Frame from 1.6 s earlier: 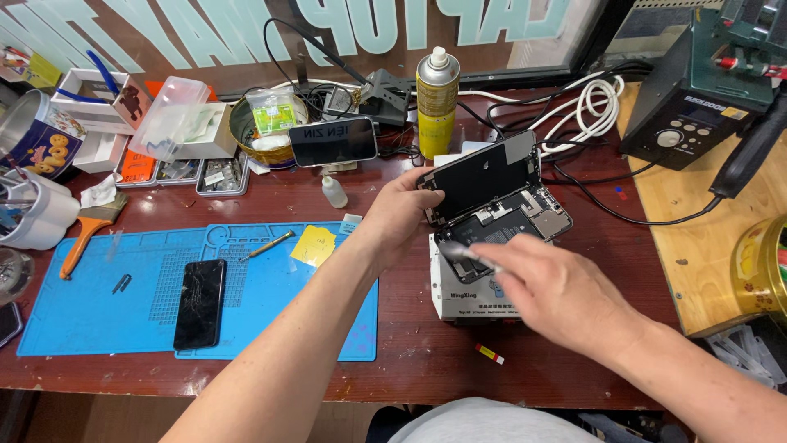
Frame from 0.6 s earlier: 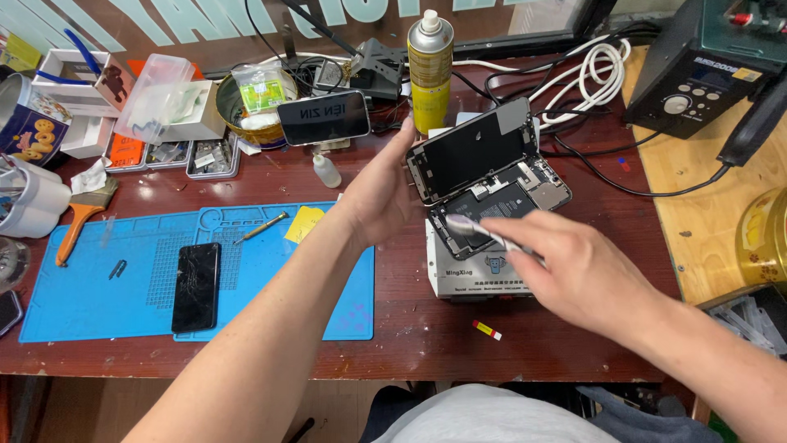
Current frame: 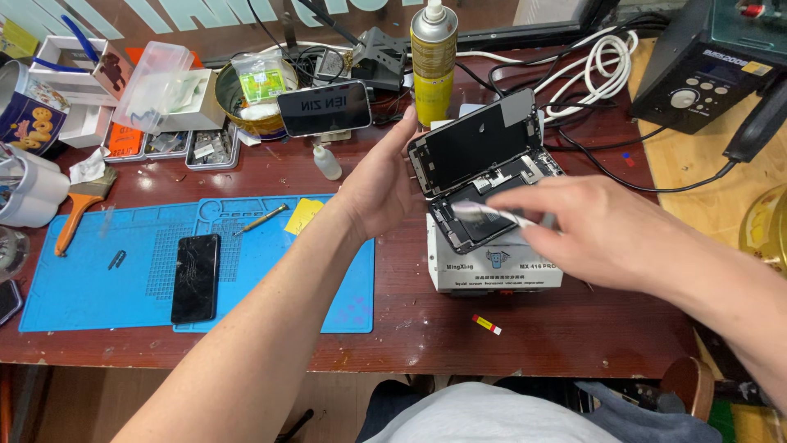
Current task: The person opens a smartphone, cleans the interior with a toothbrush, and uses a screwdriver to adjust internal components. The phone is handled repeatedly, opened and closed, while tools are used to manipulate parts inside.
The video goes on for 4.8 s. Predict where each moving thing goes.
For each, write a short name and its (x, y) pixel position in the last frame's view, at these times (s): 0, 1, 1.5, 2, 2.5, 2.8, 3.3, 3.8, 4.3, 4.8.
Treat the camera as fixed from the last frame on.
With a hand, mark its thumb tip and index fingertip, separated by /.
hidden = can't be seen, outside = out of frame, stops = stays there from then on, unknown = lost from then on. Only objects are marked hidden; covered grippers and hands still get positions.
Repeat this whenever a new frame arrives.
white and purple toothbrush: (512, 218) (515, 259) (534, 245) (506, 276) (563, 236) (617, 210) (580, 246) (619, 214) (626, 180) (618, 179)
left hand: (408, 104)/(455, 123) (410, 106)/(453, 121) (408, 107)/(449, 124) (407, 106)/(450, 123) (411, 109)/(451, 128) (413, 108)/(455, 128) (412, 109)/(452, 125) (411, 109)/(453, 125) (412, 109)/(453, 128) (433, 147)/(449, 133)
right hand: (522, 234)/(491, 203) (532, 276)/(501, 243) (546, 272)/(521, 241) (523, 291)/(485, 255) (572, 262)/(551, 222) (618, 238)/(605, 198) (604, 268)/(579, 232) (631, 231)/(620, 192) (623, 203)/(621, 172) (615, 203)/(609, 169)

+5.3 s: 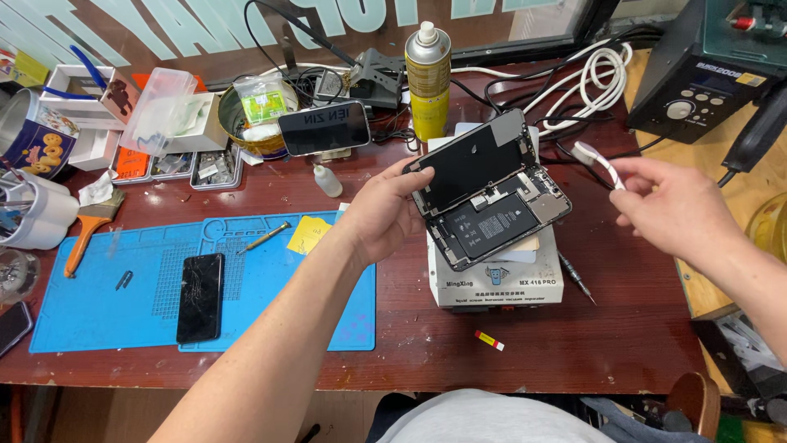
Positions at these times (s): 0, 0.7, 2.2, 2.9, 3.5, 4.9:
opened black smartphone: (487, 191) (485, 187) (488, 193) (487, 193) (490, 191) (495, 205)
white and purple toothbrush: (616, 181) (614, 258) (561, 273) stops
left hand: (427, 169)/(443, 156) (397, 138)/(445, 152) (428, 164)/(447, 157) (413, 152)/(446, 161) (426, 156)/(448, 158) (481, 261)/(473, 216)
right hand: (617, 198)/(610, 170) (609, 255)/(609, 241) (528, 232)/(525, 211) (509, 253)/(509, 220) (507, 251)/(508, 215) (512, 232)/(511, 197)

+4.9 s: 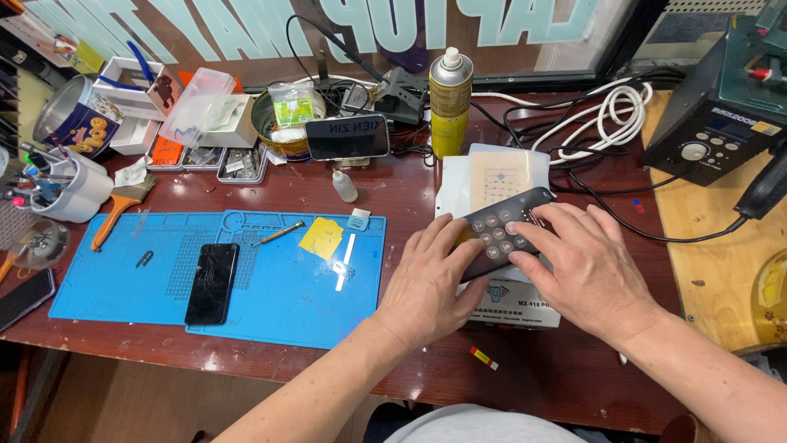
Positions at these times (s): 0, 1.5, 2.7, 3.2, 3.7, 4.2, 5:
opened black smartphone: (502, 231) (567, 231) (499, 234) (501, 231) (500, 229) (503, 228) (496, 232)
brass precision screwdriver: (279, 234) hidden (560, 207) (577, 210) (586, 226) (585, 228) (599, 194)
left hand: (483, 285)/(479, 240) (347, 212)/(347, 214) (482, 288)/(481, 226) (464, 283)/(466, 226) (464, 282)/(465, 226) (463, 280)/(462, 224) (455, 233)/(458, 217)
right hand: (516, 260)/(519, 225) (454, 244)/(453, 226) (546, 222)/(555, 211) (564, 222)/(570, 210) (581, 233)/(581, 224) (576, 239)/(581, 226) (586, 205)/(599, 193)

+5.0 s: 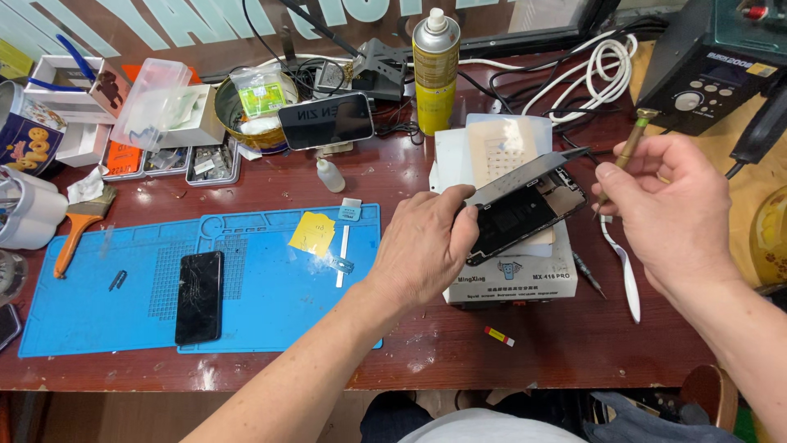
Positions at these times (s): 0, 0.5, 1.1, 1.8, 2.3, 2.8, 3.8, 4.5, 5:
opened black smartphone: (523, 208) (524, 209) (508, 197) (498, 196) stops
brass precision screwdriver: (625, 155) (617, 158) (612, 161) (592, 163) (590, 162) (586, 169) (564, 174) (551, 189) (548, 195)
left hand: (472, 213)/(470, 194) (469, 196)/(469, 188) (444, 159)/(460, 188) (443, 160)/(465, 174) stops
right hand: (604, 169)/(616, 154) (597, 171)/(611, 155) (599, 162)/(609, 152) (578, 168)/(612, 124) (578, 169)/(605, 120) (574, 169)/(600, 126) (546, 156)/(568, 150) (552, 164)/(546, 150) (551, 171)/(536, 151)

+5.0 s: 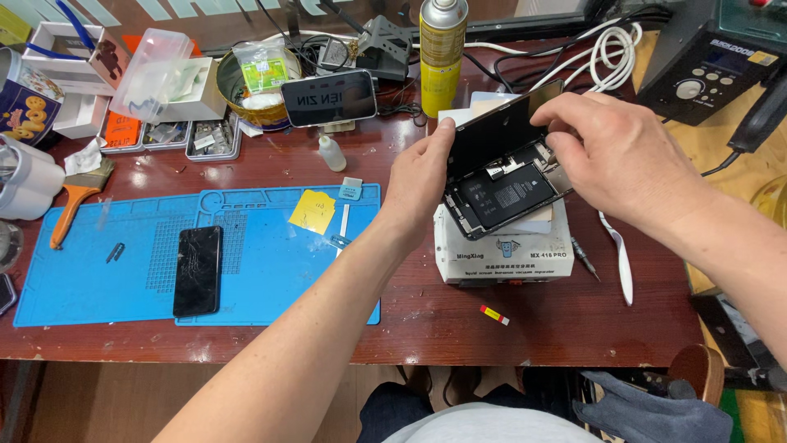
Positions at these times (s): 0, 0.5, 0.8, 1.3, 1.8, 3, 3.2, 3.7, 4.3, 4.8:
brass precision screwdriver: (551, 161) (570, 139) (581, 134) (630, 116) (640, 110) (587, 125) (587, 126) (587, 126) hidden hidden
right hand: (554, 137)/(540, 118) (561, 136)/(549, 109) (577, 136)/(559, 112) (620, 118)/(652, 67) (623, 103)/(629, 102) (579, 120)/(589, 95) (580, 121)/(589, 97) (577, 120)/(586, 97) (548, 128)/(556, 120) (541, 136)/(534, 120)

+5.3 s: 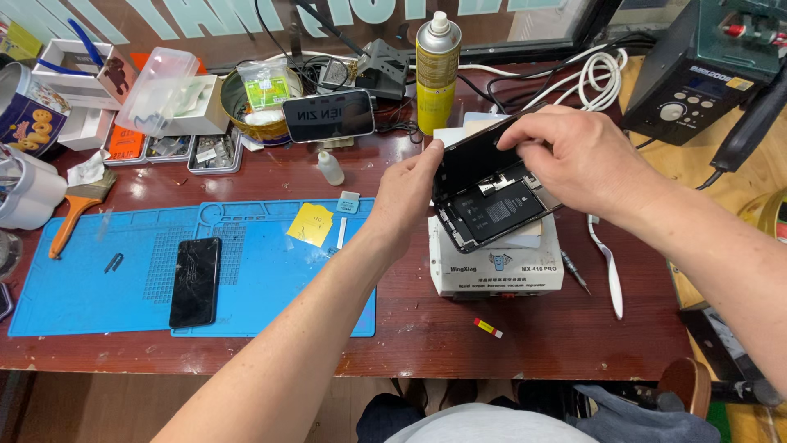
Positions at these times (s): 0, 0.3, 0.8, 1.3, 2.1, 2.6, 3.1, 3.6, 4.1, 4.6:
brass precision screwdriver: hidden hidden (557, 144) (563, 144) (574, 144) (573, 146) (573, 147) (589, 153) (589, 154) (596, 154)
right hand: (534, 148)/(508, 140) (535, 144)/(515, 133) (550, 152)/(531, 134) (554, 148)/(538, 128) (563, 151)/(555, 123) (563, 150)/(557, 123) (564, 149)/(557, 122) (587, 147)/(578, 123) (582, 153)/(581, 128) (591, 150)/(589, 125)

